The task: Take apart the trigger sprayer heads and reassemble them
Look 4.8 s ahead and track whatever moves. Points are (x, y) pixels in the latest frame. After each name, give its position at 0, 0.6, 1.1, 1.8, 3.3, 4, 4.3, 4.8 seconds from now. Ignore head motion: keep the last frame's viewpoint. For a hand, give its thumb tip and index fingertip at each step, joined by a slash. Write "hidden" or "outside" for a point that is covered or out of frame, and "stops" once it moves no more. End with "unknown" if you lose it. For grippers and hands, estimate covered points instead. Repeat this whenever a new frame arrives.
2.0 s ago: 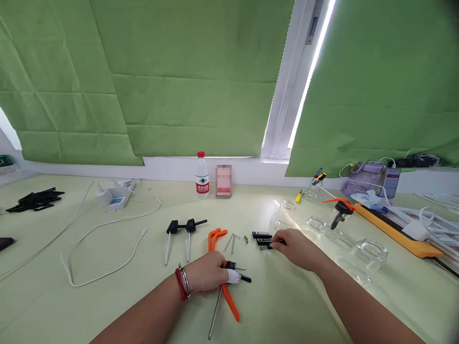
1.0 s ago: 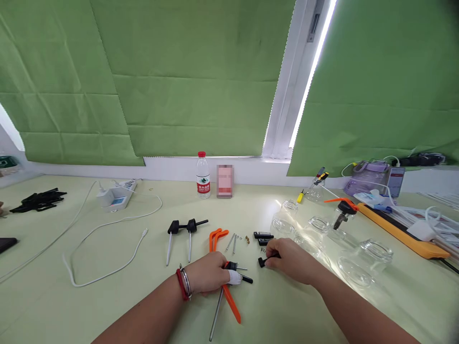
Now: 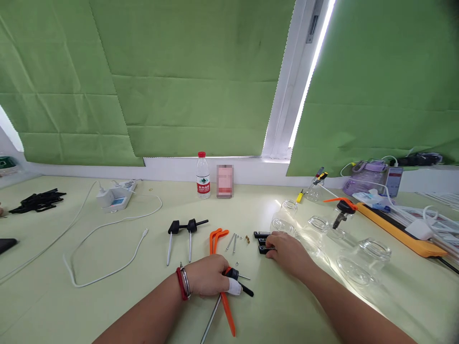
black sprayer head with metal spout: (232, 275) (232, 280) (232, 272) (232, 262) (243, 278) (248, 309) stops
orange trigger lever: (228, 313) (226, 319) (226, 307) (227, 292) (225, 305) (222, 322) stops
thin metal pin: (245, 278) (245, 282) (244, 276) (242, 269) (242, 264) (248, 266) (246, 247) (240, 246)
right hand: (270, 251)/(269, 251) (250, 263)/(242, 257) (250, 259)/(257, 275) (249, 274)/(248, 276) (247, 258)/(251, 269) (248, 263)/(249, 257) (244, 249)/(239, 249) (233, 250)/(232, 253)

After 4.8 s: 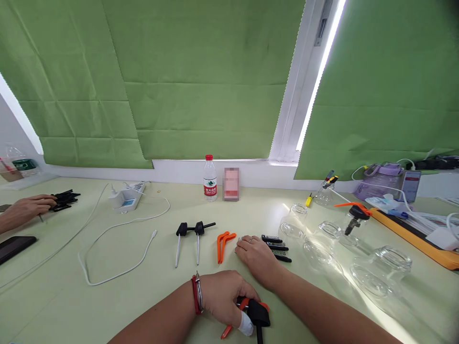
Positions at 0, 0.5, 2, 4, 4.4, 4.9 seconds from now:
black sprayer head with metal spout: (257, 312) (257, 306) (265, 249) (173, 228) stops
orange trigger lever: (229, 327) (232, 323) (218, 245) (216, 241) stops
black sprayer head with orange trigger: (359, 212) (359, 212) (359, 212) (365, 211) (430, 179) (268, 276)
clear flask-shaped bottle: (348, 240) (348, 240) (348, 240) (352, 241) (388, 198) (263, 330)
small brass nozzle tip: hidden hidden hidden hidden (423, 140) (265, 233)
black pump tube: (351, 227) (351, 227) (351, 227) (354, 229) (397, 199) (263, 318)
left hand: (254, 339)/(262, 319) (254, 331)/(259, 314) (212, 242)/(216, 246) (178, 216)/(170, 227) (190, 210)/(183, 206) (265, 308)/(264, 247)
right hand: (240, 253)/(240, 257) (247, 246)/(239, 247) (266, 244)/(266, 246) (360, 213)/(351, 204) (411, 188)/(429, 167) (256, 292)/(257, 271)

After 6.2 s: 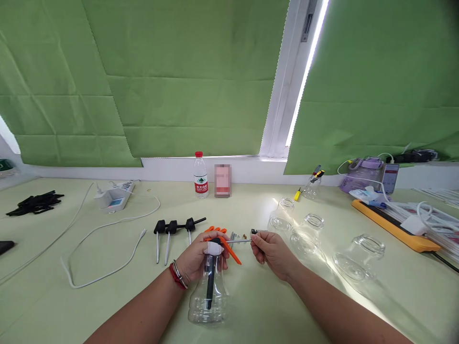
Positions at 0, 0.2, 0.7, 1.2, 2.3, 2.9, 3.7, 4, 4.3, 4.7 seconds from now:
black sprayer head with orange trigger: (217, 243) (216, 242) (216, 242) (215, 241) (212, 236) (208, 232) (208, 238) stops
clear flask-shaped bottle: (209, 293) (209, 292) (208, 291) (208, 291) (210, 284) (213, 276) (236, 252) (237, 245) (237, 248) (237, 250)
black pump tube: (210, 285) (209, 284) (210, 283) (210, 283) (210, 275) (211, 267) (231, 250) (231, 243) (229, 246) (231, 249)
left hand: (223, 252)/(230, 242) (222, 251)/(228, 241) (221, 250)/(228, 241) (222, 250)/(227, 241) (218, 244)/(223, 232) (213, 227)/(217, 226) (216, 222)/(216, 236) (212, 220)/(215, 234) (214, 221)/(218, 236) (215, 222)/(217, 237)
right hand: (252, 234)/(255, 248) (250, 239)/(250, 241) (250, 237)/(250, 240) (250, 237)/(248, 237) (250, 247)/(246, 255) (249, 240)/(248, 246) (248, 267)/(241, 236) (246, 262)/(249, 222) (247, 266)/(241, 241) (247, 259)/(241, 236)

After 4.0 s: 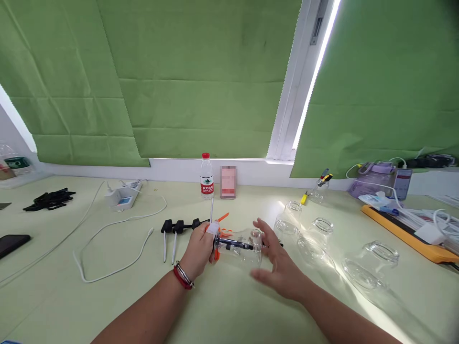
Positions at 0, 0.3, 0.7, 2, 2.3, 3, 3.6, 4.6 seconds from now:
black sprayer head with orange trigger: (214, 238) (215, 238) (216, 239) (204, 230) (203, 229) (212, 232) (230, 250) hidden
clear flask-shaped bottle: (245, 247) (245, 250) (245, 252) hidden hidden (391, 254) stops
black pump tube: (238, 245) (236, 247) (238, 250) (225, 229) (226, 226) (239, 233) (251, 252) (249, 260)
left hand: (219, 221)/(222, 234) (222, 221)/(225, 237) (222, 223)/(224, 237) (205, 216)/(208, 228) (203, 216)/(208, 227) (211, 217)/(216, 230) (243, 259)/(234, 252) unknown
right hand: (253, 264)/(256, 224) (255, 268)/(248, 243) (255, 262)/(248, 237) unknown

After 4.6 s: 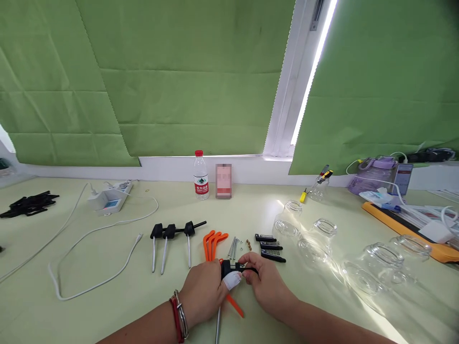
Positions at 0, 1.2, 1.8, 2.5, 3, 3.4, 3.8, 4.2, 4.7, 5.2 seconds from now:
black pump tube: (246, 269) (249, 269) (249, 268) (249, 267) (256, 268) (264, 258) (270, 257) (252, 258) (255, 270) (270, 273)
small metal coil spring: hidden hidden hidden hidden hidden (251, 257) (274, 265) stops
right hand: (245, 274)/(239, 267) (246, 270)/(243, 264) (247, 268)/(244, 264) (248, 267)/(243, 258) (254, 268)/(253, 268) (260, 255)/(261, 261) (269, 253)/(273, 260) (251, 258)/(247, 258) (253, 269)/(255, 272) (275, 278)/(276, 282)

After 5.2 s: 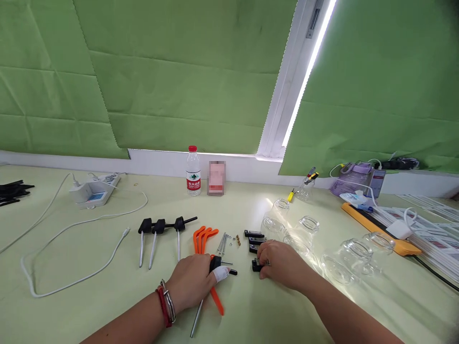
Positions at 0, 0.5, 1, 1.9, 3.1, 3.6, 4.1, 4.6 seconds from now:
black sprayer head with orange trigger: (215, 265) (215, 264) (219, 270) (230, 314) (222, 280) (219, 281) (220, 329) (218, 329)
thin metal pin: (227, 263) (227, 264) (233, 269) (232, 292) (233, 276) (232, 280) (222, 267) (219, 239)
left hand: (226, 266)/(210, 278) (226, 267)/(209, 278) (231, 277)/(213, 282) (224, 339)/(221, 323) (226, 268)/(227, 292) (222, 270)/(221, 297) (227, 313)/(221, 338) (225, 328)/(215, 339)
right hand: (262, 271)/(263, 275) (263, 261)/(258, 262) (241, 276)/(245, 295) (224, 282)/(231, 282) (231, 283)/(227, 288) (231, 288)/(228, 291) (234, 280)/(231, 281) (220, 246)/(218, 250)

